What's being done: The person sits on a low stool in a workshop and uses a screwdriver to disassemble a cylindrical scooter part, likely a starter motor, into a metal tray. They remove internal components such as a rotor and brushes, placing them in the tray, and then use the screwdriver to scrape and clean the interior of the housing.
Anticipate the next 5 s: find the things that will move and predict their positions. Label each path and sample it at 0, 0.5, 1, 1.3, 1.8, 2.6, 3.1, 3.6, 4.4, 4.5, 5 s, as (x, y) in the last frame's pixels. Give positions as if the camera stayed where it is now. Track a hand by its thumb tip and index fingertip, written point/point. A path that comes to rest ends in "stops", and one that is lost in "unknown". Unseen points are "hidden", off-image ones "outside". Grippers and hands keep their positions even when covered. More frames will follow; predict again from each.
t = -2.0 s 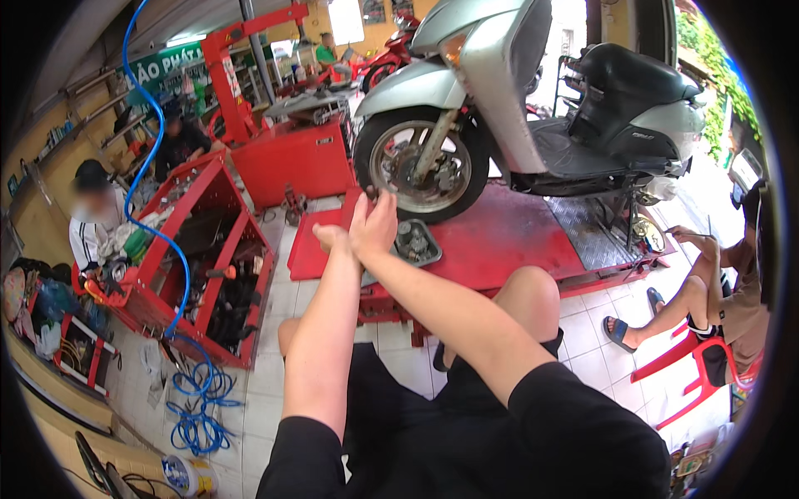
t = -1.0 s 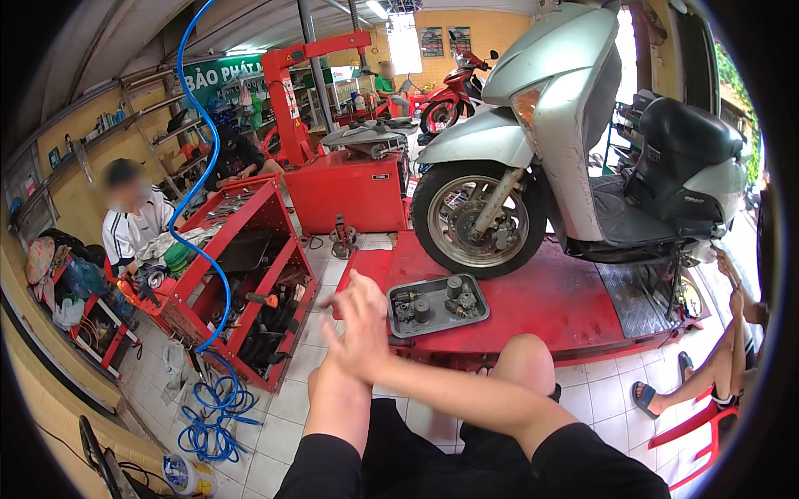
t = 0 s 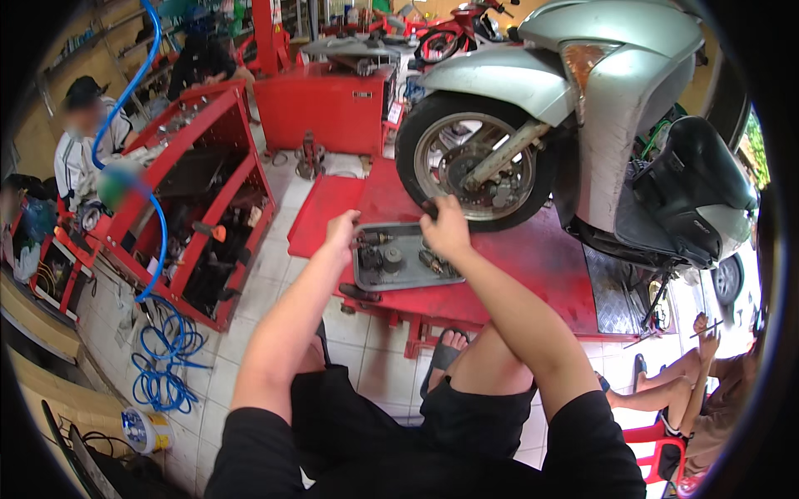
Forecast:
thin black screwdriver: (431, 210) (431, 246) (442, 249) (446, 256) (413, 249) (411, 231) (409, 234) (363, 229) hidden hidden hidden
cylindrical starter motor housing: (392, 259) (392, 259) (392, 259) (392, 259) (392, 259) (382, 236) (377, 238) (365, 248) (325, 221) (348, 218) (345, 219)
motor rotor with copper windings: (373, 236) (373, 236) (373, 236) (373, 236) (373, 236) hidden hidden hidden (372, 247) (402, 246) (394, 239)
left hand: (356, 211)/(359, 214) (352, 262)/(349, 251) (362, 275)/(359, 264) (377, 300)/(374, 287) (376, 282)/(371, 261) (377, 233)/(371, 241) (364, 239)/(369, 244) (380, 274)/(369, 258) (356, 222)/(344, 211) (368, 222)/(356, 213) (370, 222)/(357, 211)
right hand: (422, 218)/(428, 204) (438, 257)/(439, 247) (445, 255)/(452, 250) (438, 268)/(449, 264) (414, 261)/(418, 259) (402, 241)/(410, 250) (386, 241)/(399, 243) (361, 259)/(383, 255) (395, 244)/(401, 251) (406, 244)/(410, 251) (398, 236)/(399, 244)

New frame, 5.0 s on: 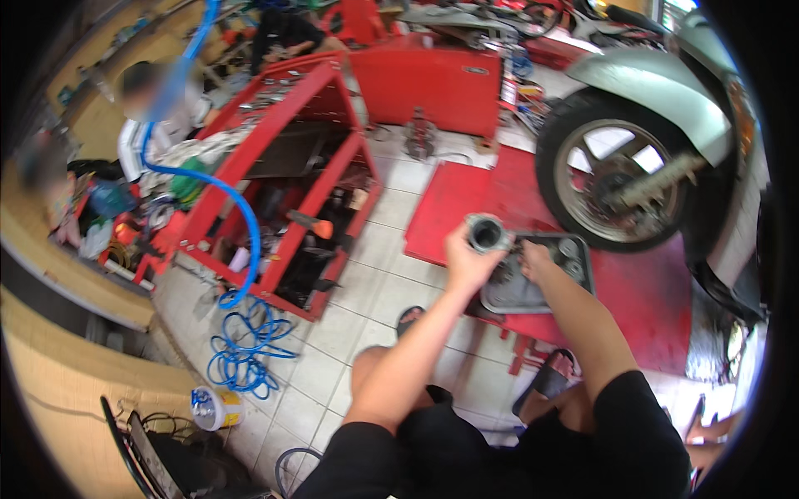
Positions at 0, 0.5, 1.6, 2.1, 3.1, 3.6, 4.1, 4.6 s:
thin black screwdriver: hidden (531, 217) (538, 259) (527, 273) (521, 320) (509, 315) (539, 256) (509, 258)
cylindrical starter motor housing: (486, 235) (483, 237) (514, 289) (513, 286) (516, 294) (514, 287) (484, 245) (445, 245)
motor rotor with copper windings: (520, 244) (515, 237) (528, 279) (524, 283) (522, 294) (517, 288) (483, 242) (425, 225)
left hand: (512, 239)/(497, 224) (508, 247)/(499, 222) (522, 304)/(520, 279) (532, 304)/(528, 282) (530, 308)/(530, 285) (534, 295)/(526, 273) (505, 258)/(498, 240) (454, 224)/(446, 220)
right hand: (522, 239)/(522, 249) (531, 228)/(537, 239) (539, 272)/(551, 276) (538, 282)/(547, 279) (527, 308)/(542, 299) (519, 298)/(538, 296) (527, 257)/(533, 258) (512, 278)/(522, 272)

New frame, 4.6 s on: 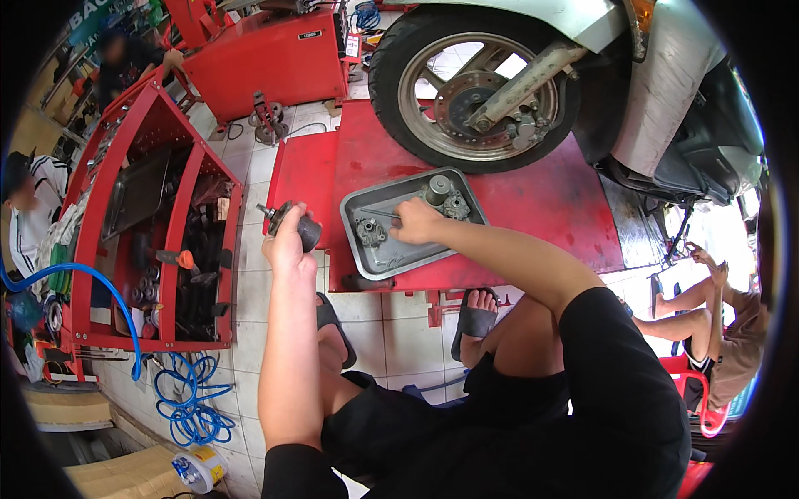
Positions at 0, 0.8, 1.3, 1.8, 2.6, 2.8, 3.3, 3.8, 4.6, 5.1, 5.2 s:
thin black screwdriver: (381, 215) (409, 167) (419, 210) (414, 232) (416, 221) (414, 220) (413, 222) (418, 217) (412, 219) (388, 204) (383, 203)
cylindrical starter motor housing: (300, 230) (325, 217) (379, 247) (382, 249) (379, 238) (379, 238) (378, 241) (393, 248) (391, 244) (392, 235) (387, 232)
motor rotor with copper windings: (273, 216) (318, 208) (386, 246) hidden hidden hidden hidden hidden hidden hidden hidden
grey metal motor end cap: (371, 232) (387, 189) (397, 241) (394, 250) (393, 238) (391, 240) (387, 243) (403, 245) (402, 243) (400, 229) (397, 225)
left hand: (301, 204)/(293, 203) (346, 221)/(327, 206) (391, 263)/(374, 224) (399, 267)/(384, 223) (384, 258)/(368, 212) (385, 260)/(369, 214) (386, 259)/(368, 216) (378, 259)/(383, 222) (393, 264)/(383, 220) (415, 253)/(386, 207) (412, 252)/(380, 207)
right hand: (391, 234)/(401, 224) (390, 181)/(392, 186) (411, 244)/(410, 215) (412, 251)/(408, 223) (404, 244)/(407, 217) (402, 243)/(403, 216) (403, 250)/(403, 210) (415, 280)/(404, 220) (408, 273)/(403, 220) (397, 259)/(404, 222) (393, 259)/(401, 217)

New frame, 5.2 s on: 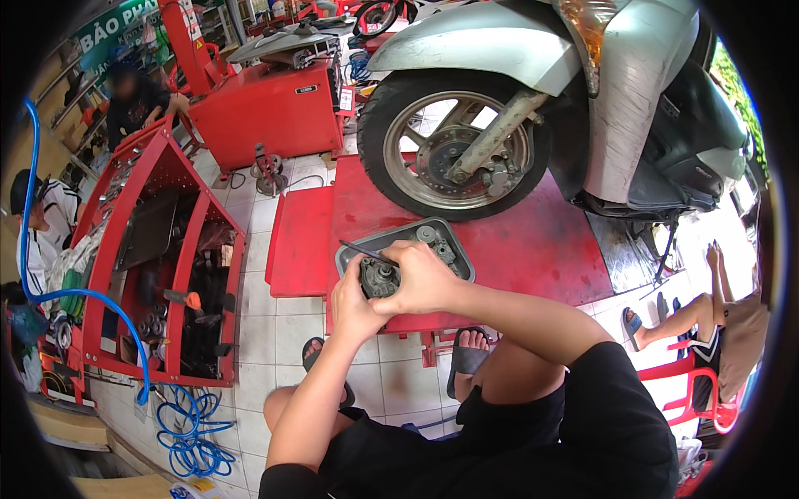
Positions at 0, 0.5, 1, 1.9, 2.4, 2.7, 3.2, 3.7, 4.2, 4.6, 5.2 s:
thin black screwdriver: (371, 254) (359, 252) (396, 271) (416, 243) (398, 272) (409, 248) (385, 250) (376, 254) (380, 250) (380, 250) (364, 261)
cylindrical starter motor housing: (376, 281) (353, 277) (317, 280) (332, 284) (356, 291) (363, 293) (369, 290) (380, 292) (379, 293) (378, 291) (372, 293)
grey metal motor end cap: (382, 274) (354, 271) (294, 265) (336, 279) (360, 288) (339, 271) (351, 270) (360, 272) (360, 271) (361, 270) (356, 275)
left hand: (399, 297)/(369, 258) (376, 283)/(341, 254) (290, 254)/(305, 254) (369, 288)/(328, 252) (392, 300)/(352, 256) (357, 274)/(354, 257) (332, 255)/(374, 253) (345, 254)/(381, 255) (341, 256)/(384, 252) (341, 257)/(382, 252) (341, 263)/(375, 254)
right hand: (380, 304)/(388, 267) (366, 302)/(364, 249) (410, 290)/(412, 283) (408, 267)/(407, 260) (401, 297)/(393, 283) (401, 281)/(400, 268) (378, 287)/(381, 274) (378, 279)/(377, 267) (381, 277)/(381, 266) (380, 277)/(386, 266) (375, 279)/(381, 270)

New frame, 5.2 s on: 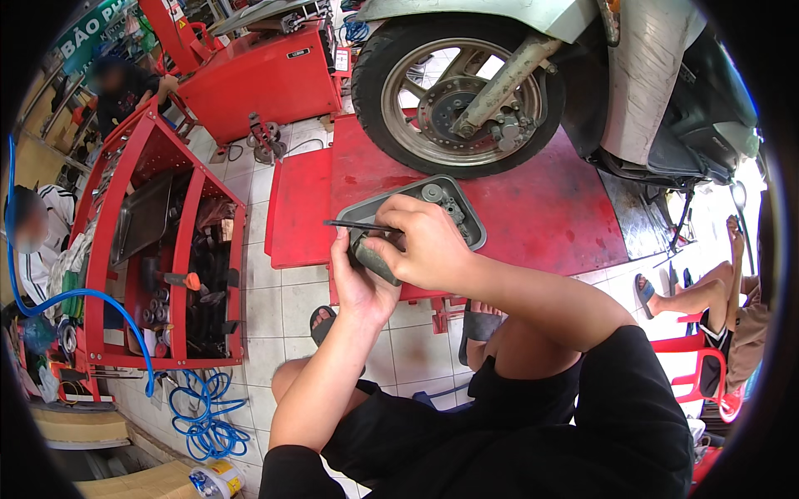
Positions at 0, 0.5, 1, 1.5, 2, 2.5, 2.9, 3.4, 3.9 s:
thin black screwdriver: (365, 226) (363, 228) (367, 221) (368, 224) (373, 219) (373, 213) (389, 216) (375, 235) (396, 213)
cylindrical starter motor housing: (376, 259) (378, 260) (381, 260) (381, 259) (382, 260) (381, 258) (345, 244) stops
grey metal motor end cap: (357, 241) (357, 243) (360, 240) (359, 240) (360, 237) (360, 236) (318, 237) stops
left hand: (339, 229)/(377, 216) (339, 230)/(377, 218) (341, 229)/(378, 218) (340, 228)/(380, 219) (340, 227)/(381, 219) (341, 226)/(384, 214) (298, 225)/(333, 217) (299, 224)/(329, 219) (293, 226)/(325, 220)
right hand: (377, 245)/(384, 234) (372, 245)/(384, 233) (373, 245)/(387, 231) (376, 245)/(388, 234) (376, 243)/(387, 234) (377, 244)/(385, 231) (415, 233)/(406, 221) (404, 246)/(396, 234) (411, 232)/(385, 208)

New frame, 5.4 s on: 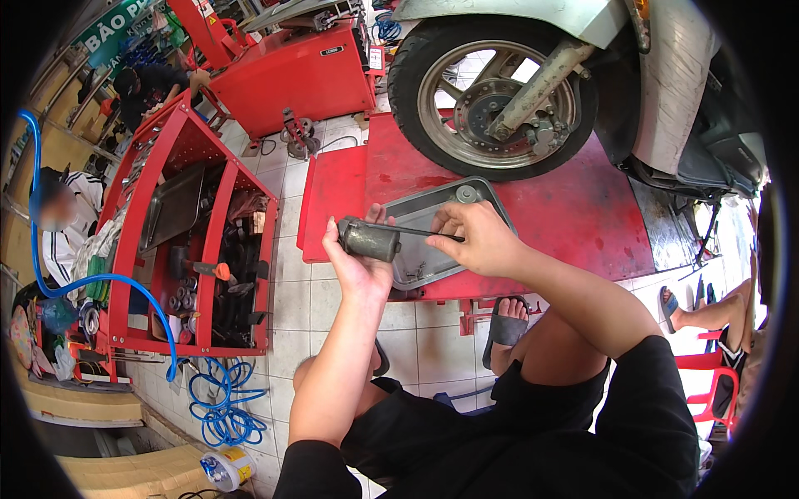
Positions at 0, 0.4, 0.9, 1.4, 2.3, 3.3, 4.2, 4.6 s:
right hand: (435, 243)/(441, 235) (434, 246)/(438, 234) (432, 247)/(431, 233) (434, 253)/(429, 233) stops

